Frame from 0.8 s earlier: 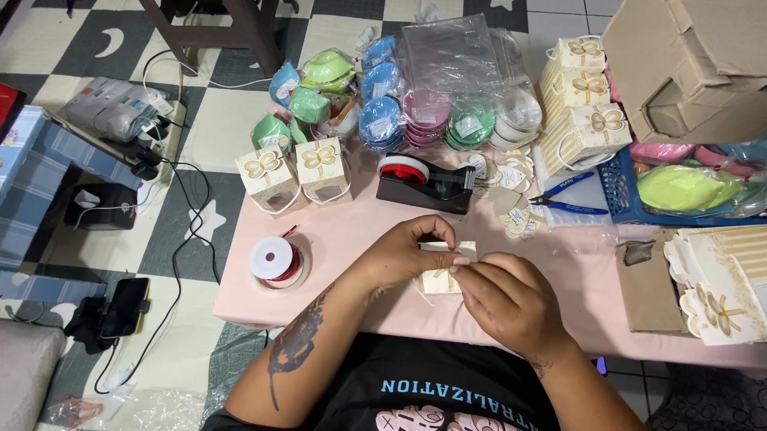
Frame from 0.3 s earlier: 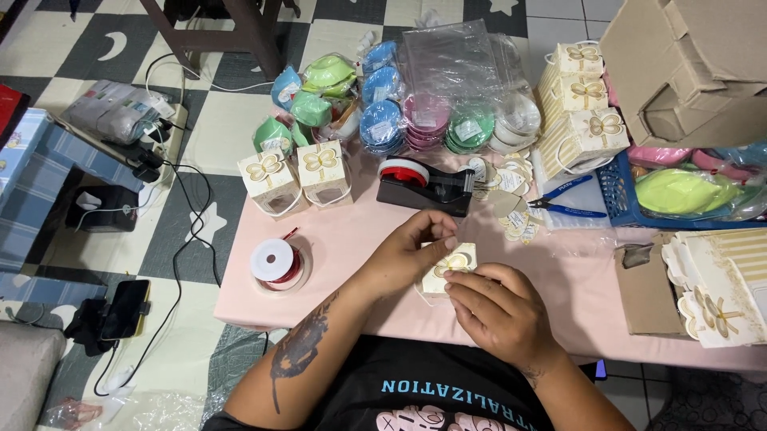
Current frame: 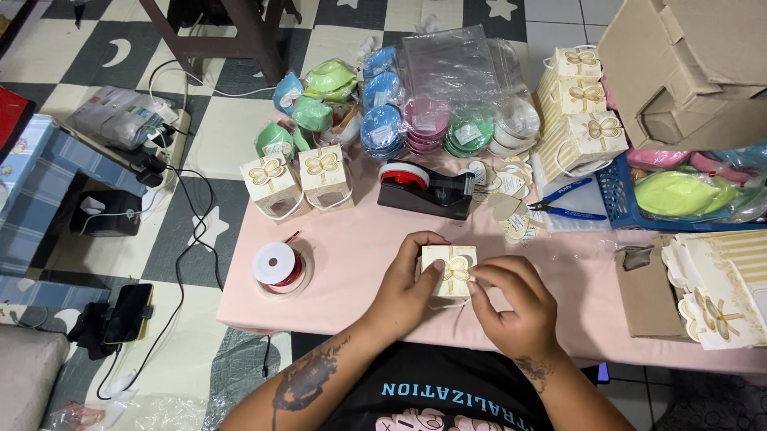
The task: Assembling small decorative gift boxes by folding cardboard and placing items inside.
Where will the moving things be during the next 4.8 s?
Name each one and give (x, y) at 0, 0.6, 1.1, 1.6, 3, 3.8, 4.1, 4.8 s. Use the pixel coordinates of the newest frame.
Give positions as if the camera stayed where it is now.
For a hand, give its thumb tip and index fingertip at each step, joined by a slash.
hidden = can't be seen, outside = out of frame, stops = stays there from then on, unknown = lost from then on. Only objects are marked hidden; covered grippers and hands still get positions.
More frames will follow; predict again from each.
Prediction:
cream gift box with gold bow: (448, 273) (453, 274) (454, 275) (452, 274) (448, 244) stops
left hand: (439, 262)/(443, 246) (442, 273)/(446, 241) (441, 271)/(432, 223) (442, 268)/(424, 220) (448, 262)/(440, 211) (423, 239)/(425, 231) (424, 239)/(431, 236) (434, 230)/(437, 212)
right hand: (471, 280)/(471, 270) (471, 258)/(471, 250) (472, 261)/(455, 233) (471, 262)/(456, 236) (451, 264)/(459, 219) (440, 265)/(459, 236) (443, 265)/(460, 234) (451, 266)/(456, 239)

